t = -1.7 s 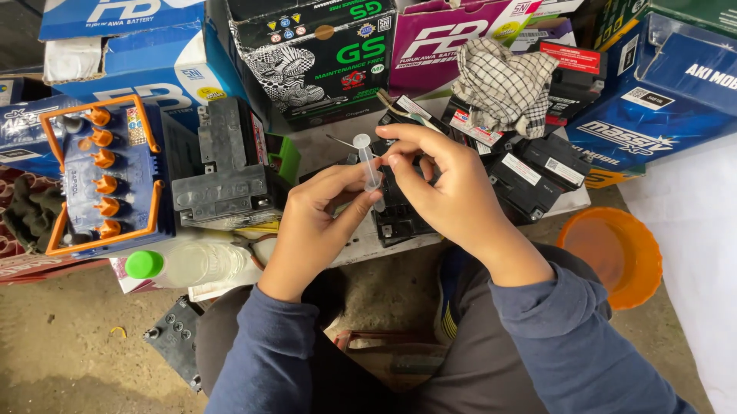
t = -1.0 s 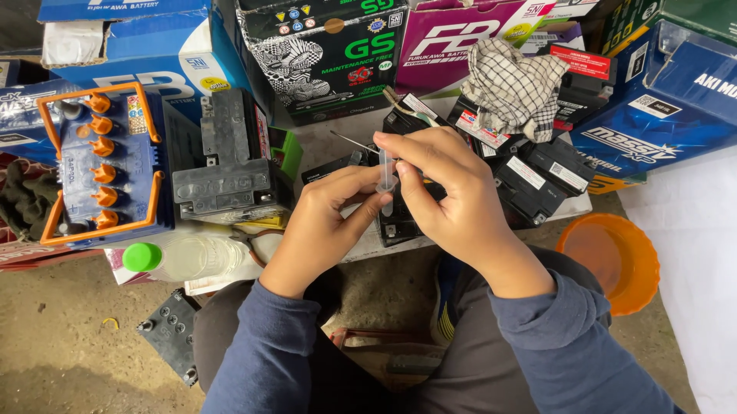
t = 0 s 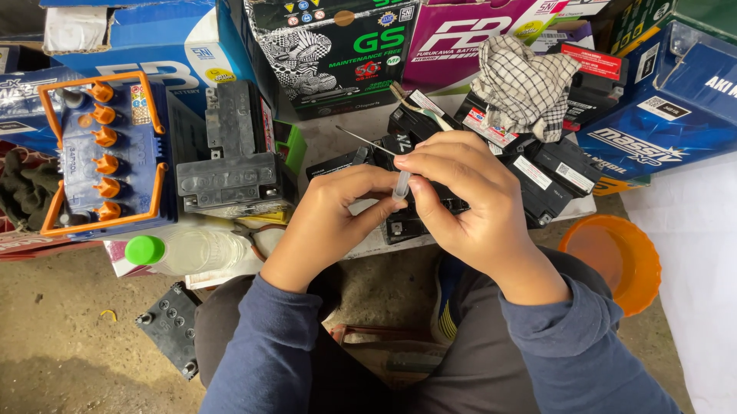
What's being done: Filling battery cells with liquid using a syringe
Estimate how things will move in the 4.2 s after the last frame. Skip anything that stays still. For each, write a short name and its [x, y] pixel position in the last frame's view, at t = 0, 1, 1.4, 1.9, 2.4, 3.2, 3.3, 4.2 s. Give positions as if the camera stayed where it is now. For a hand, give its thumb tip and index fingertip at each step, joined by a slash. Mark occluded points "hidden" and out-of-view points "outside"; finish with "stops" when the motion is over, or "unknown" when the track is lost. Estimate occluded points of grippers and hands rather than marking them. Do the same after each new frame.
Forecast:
right hand: [417, 174]/[400, 161] [417, 182]/[402, 170] [418, 174]/[404, 161] [415, 176]/[401, 162] [413, 179]/[399, 166] [410, 181]/[397, 168] [410, 182]/[396, 170] [444, 169]/[394, 176]

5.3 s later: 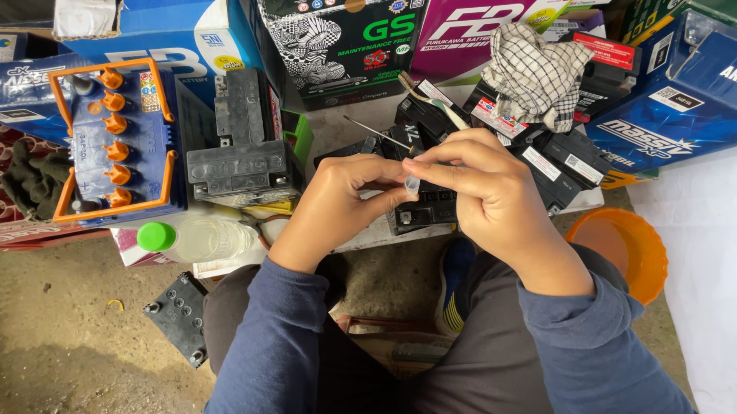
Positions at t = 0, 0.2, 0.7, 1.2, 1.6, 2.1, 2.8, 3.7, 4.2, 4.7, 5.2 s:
right hand: [453, 162]/[406, 165] [455, 163]/[406, 165] [461, 166]/[406, 166] [462, 168]/[404, 168] [461, 170]/[403, 168] [462, 171]/[403, 169] [427, 185]/[401, 175] [423, 188]/[406, 180] stops

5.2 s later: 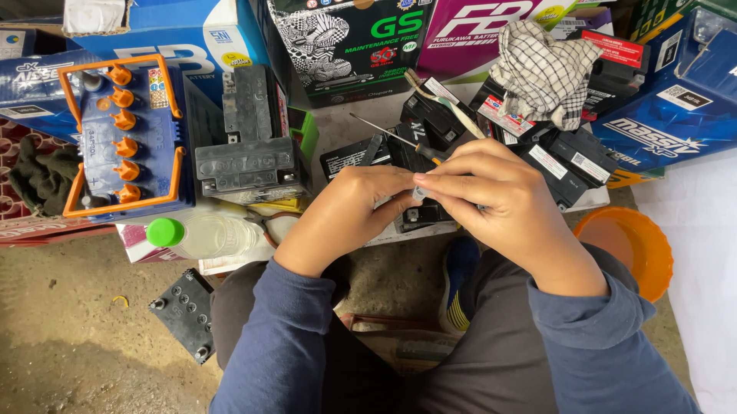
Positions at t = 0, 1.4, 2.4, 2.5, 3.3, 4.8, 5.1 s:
clear plastic syringe: [419, 192] [494, 155] [620, 232] [638, 241] [620, 272] [620, 274] [614, 274]
left hand: [418, 204]/[428, 189] [389, 165]/[415, 139] [653, 309]/[662, 256] [675, 311]/[676, 262] [593, 307]/[586, 296] [587, 298]/[585, 297] [584, 296]/[581, 295]
right hand: [431, 190]/[418, 180] [506, 172]/[531, 167] [613, 262]/[629, 257] [622, 273]/[632, 272] [619, 284]/[623, 277] [625, 289]/[616, 276] [618, 291]/[612, 275]

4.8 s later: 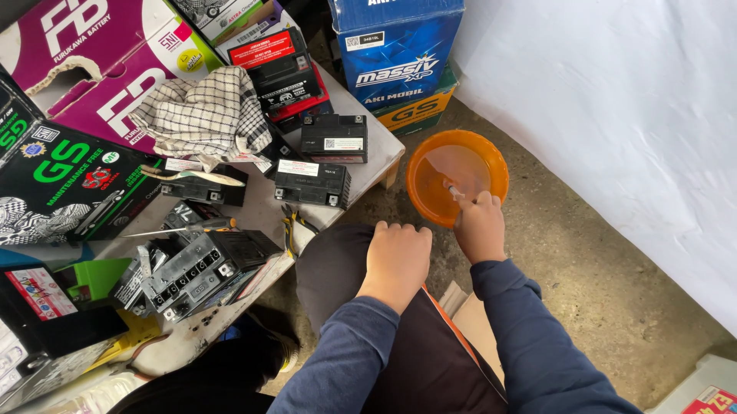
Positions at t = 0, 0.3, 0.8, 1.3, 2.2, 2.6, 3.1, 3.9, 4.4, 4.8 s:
clear plastic syringe: [458, 195] [458, 196] [459, 196] [458, 197] [459, 190] [463, 184] [443, 183] [434, 189] [329, 208] [209, 289]
left hand: [415, 249]/[419, 246] [413, 248]/[417, 246] [410, 249]/[419, 242] [410, 251]/[420, 239] [412, 250]/[422, 238] [412, 251]/[424, 240] [418, 209]/[427, 175] [430, 189]/[437, 180] [327, 209]/[332, 185] [231, 286]/[215, 266]
right hand: [468, 206]/[458, 198] [468, 209]/[458, 198] [470, 214]/[458, 199] [468, 218]/[462, 203] [477, 210]/[478, 185] [483, 212]/[481, 197] [473, 202]/[466, 187] [449, 201]/[448, 170] [378, 210]/[352, 174] [264, 249]/[216, 232]

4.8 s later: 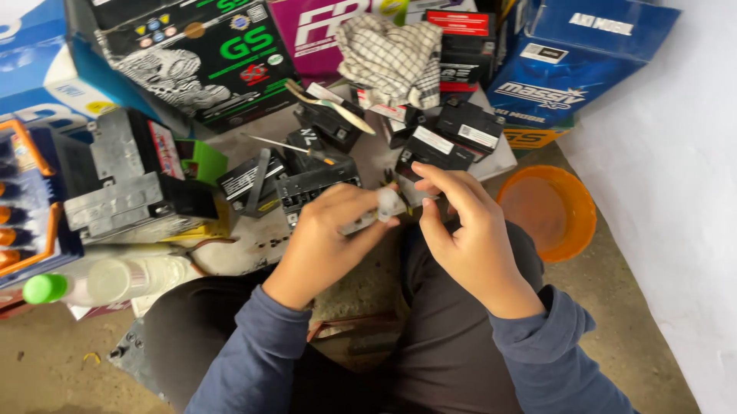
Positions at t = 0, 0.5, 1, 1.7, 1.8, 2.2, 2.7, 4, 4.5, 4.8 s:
clear plastic syringe: [375, 214] [255, 174] [263, 179] [259, 180] [260, 182] [260, 179] [262, 180] stops
left hand: [392, 220]/[395, 196] [272, 191]/[263, 150] [271, 195]/[266, 157] [277, 198]/[276, 178] [277, 199]/[276, 181] [276, 197]/[276, 177] [276, 198]/[278, 173] [279, 199]/[277, 181] [279, 201]/[276, 179] [279, 201]/[279, 185]
right hand: [432, 200]/[413, 166] [345, 160]/[328, 121] [317, 155]/[300, 115] [293, 165]/[233, 153] [292, 167]/[232, 155] [298, 168]/[235, 152] [302, 170]/[241, 153] [303, 172]/[238, 162] [284, 170]/[238, 164] [252, 175]/[235, 152]

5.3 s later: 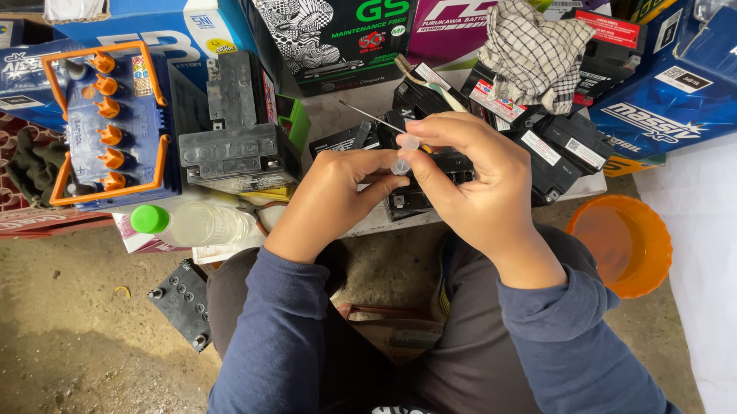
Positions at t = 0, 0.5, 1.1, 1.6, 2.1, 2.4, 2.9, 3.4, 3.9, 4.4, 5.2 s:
clear plastic syringe: [403, 161] [404, 161] [405, 162] [408, 162] [427, 148] [437, 135] [441, 145] [501, 136] [601, 183] [639, 267] [650, 261]
left hand: [403, 181]/[408, 170] [405, 183]/[410, 169] [407, 183]/[414, 165] [408, 181]/[417, 159] [401, 180]/[418, 135] [406, 177]/[411, 114] [349, 171]/[374, 126] [372, 212]/[388, 140] [450, 203]/[444, 141] [583, 305]/[618, 285] [590, 285]/[595, 255]
right hand: [408, 149]/[412, 128] [410, 146]/[419, 124] [412, 145]/[407, 121] [416, 144]/[409, 130] [458, 121]/[456, 106] [420, 151]/[430, 92] [433, 151]/[425, 129] [501, 134]/[483, 123] [594, 182]/[610, 155] [632, 267]/[660, 249] [679, 264]/[671, 257]

